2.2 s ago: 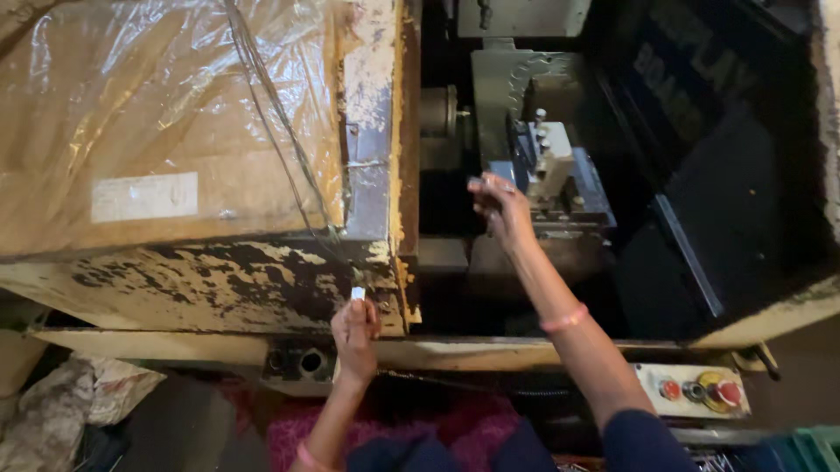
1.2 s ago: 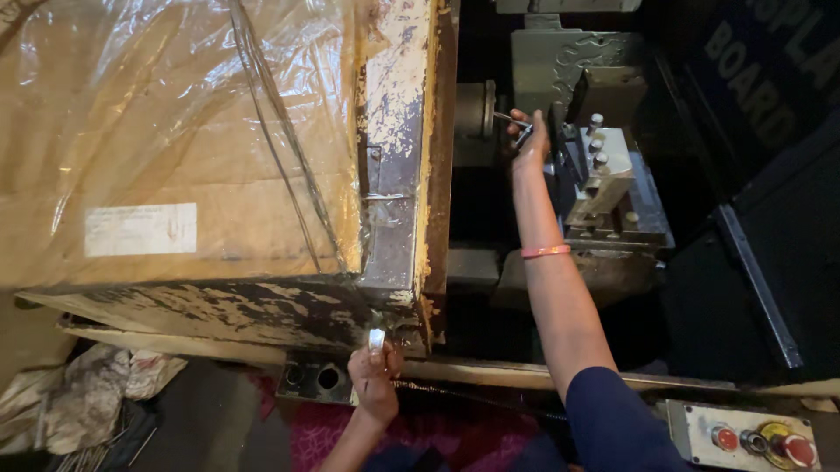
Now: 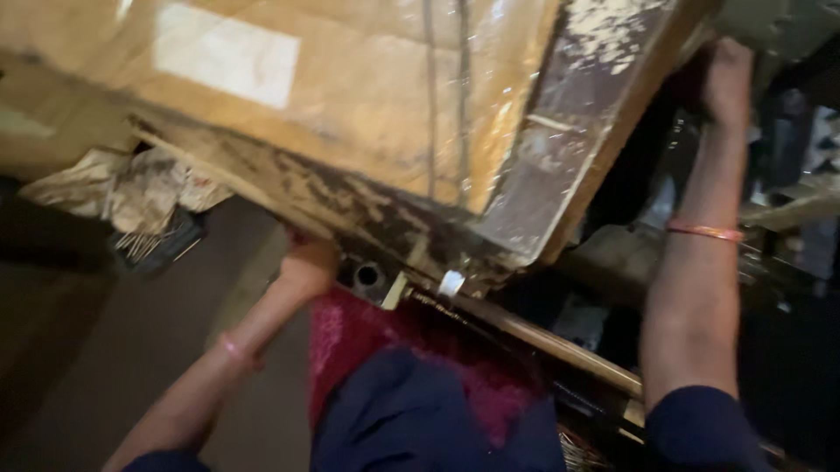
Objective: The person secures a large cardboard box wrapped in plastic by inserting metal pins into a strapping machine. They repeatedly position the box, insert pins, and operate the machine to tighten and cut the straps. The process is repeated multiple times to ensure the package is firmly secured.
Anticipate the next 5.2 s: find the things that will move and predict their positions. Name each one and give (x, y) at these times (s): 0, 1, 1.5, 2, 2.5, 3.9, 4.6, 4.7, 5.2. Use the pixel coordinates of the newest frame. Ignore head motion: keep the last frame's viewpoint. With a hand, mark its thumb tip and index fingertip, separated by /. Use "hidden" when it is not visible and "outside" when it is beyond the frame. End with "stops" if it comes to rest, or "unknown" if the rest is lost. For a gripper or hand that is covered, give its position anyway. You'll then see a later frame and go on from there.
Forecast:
sliding machine door topped with plastic-wrapped cardboard: (282, 79) (282, 79) (282, 79) (257, 16) (341, 46) (813, 406) (839, 292) stops
metal pin: hidden hidden (689, 115) (716, 224) (824, 350) hidden hidden hidden hidden
left hand: (331, 260)/(328, 256) (341, 257)/(327, 253) (412, 275)/(408, 258) (464, 276)/(440, 241) (488, 291)/(467, 250) outside/(767, 441) outside/(715, 468) outside/(693, 471) outside
right hand: (708, 21)/(692, 39) (703, 6)/(678, 27) (684, 93)/(667, 71) (724, 206)/(699, 160) outside outside outside outside outside

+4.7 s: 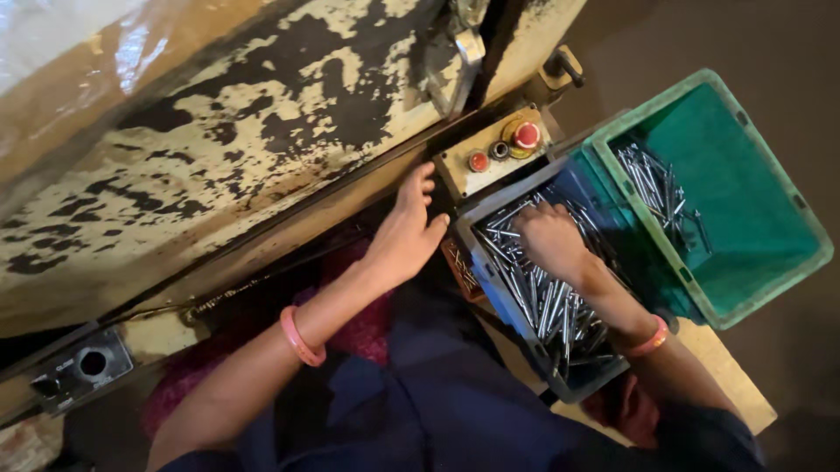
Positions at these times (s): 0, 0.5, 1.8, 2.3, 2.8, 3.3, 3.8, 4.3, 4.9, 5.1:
metal pin: hidden (482, 216) outside outside outside outside outside outside outside outside
left hand: (447, 219)/(428, 166) (461, 235)/(470, 205) outside outside outside outside outside outside outside outside
right hand: (530, 241)/(522, 230) (502, 214)/(492, 199) unknown

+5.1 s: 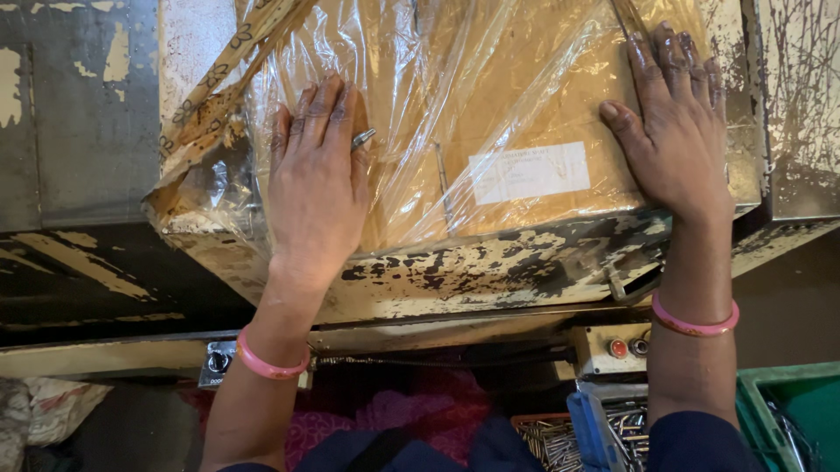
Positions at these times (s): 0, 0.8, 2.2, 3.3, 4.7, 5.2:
metal pin: (362, 138) (361, 138) (365, 137) (364, 137) (402, 193) (629, 296)
left hand: (362, 145)/(343, 88) (360, 148)/(341, 87) (369, 147)/(343, 89) (365, 145)/(341, 89) (407, 192)/(393, 139) (645, 311)/(672, 269)
right hand: (604, 102)/(639, 33) (603, 101)/(639, 34) (607, 100)/(640, 33) (606, 99)/(641, 34) (619, 168)/(667, 104) (601, 312)/(605, 286)

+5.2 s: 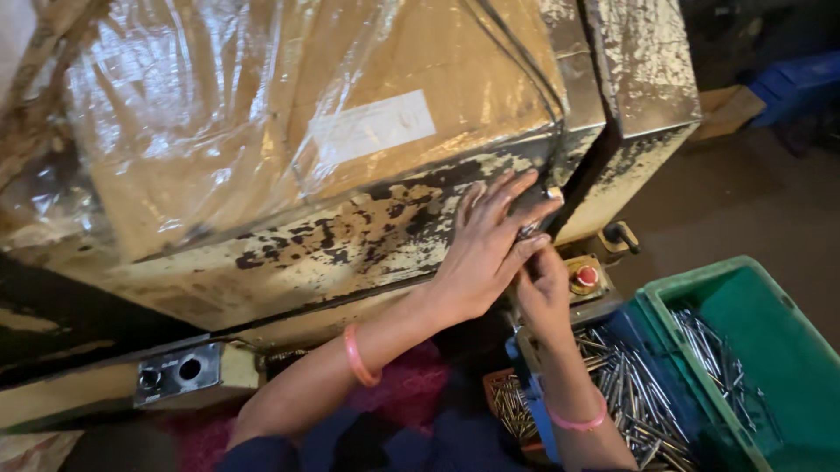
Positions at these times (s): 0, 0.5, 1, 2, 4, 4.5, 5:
sliding machine door topped with plastic-wrapped cardboard: (308, 125) (317, 127) (297, 133) outside outside stops
metal pin: (529, 232) (604, 234) (627, 238) (349, 118) hidden hidden hidden
left hand: (535, 241)/(551, 196) (561, 208)/(559, 214) (549, 187)/(544, 217) (260, 284)/(276, 309) (188, 383)/(171, 381) (195, 376)/(213, 395) (189, 391)/(146, 391)
right hand: (515, 254)/(516, 229) (595, 238)/(591, 223) (636, 230)/(621, 225) (353, 113)/(346, 110) (316, 53)/(315, 37) (308, 56)/(310, 61) (303, 56)/(308, 78)

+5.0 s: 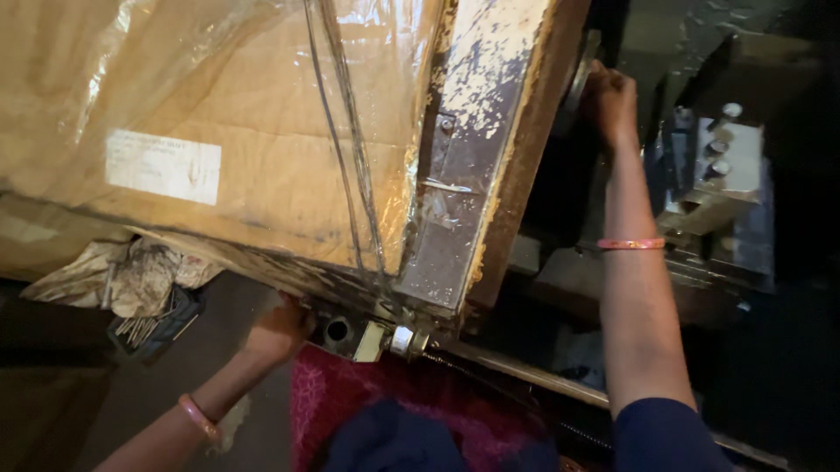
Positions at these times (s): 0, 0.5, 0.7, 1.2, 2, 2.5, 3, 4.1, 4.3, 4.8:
sliding machine door topped with plastic-wrapped cardboard: (230, 138) (230, 138) (190, 134) (240, 139) (675, 450) (682, 284) stops
metal pin: hidden hidden (592, 216) (651, 322) hidden hidden hidden hidden hidden hidden
metal pin: hidden hidden hidden hidden hidden hidden (594, 455) (507, 128) (507, 141) (512, 156)
left hand: (312, 315)/(284, 292) (377, 322)/(379, 304) (420, 337)/(418, 296) (446, 321)/(410, 284) outside/(748, 452) outside outside (492, 139)/(483, 71) (500, 159)/(491, 88) (506, 168)/(494, 87)
right hand: (592, 50)/(580, 76) (559, 118)/(552, 116) (577, 202)/(550, 180) (639, 298)/(633, 283) outside outside outside outside outside outside

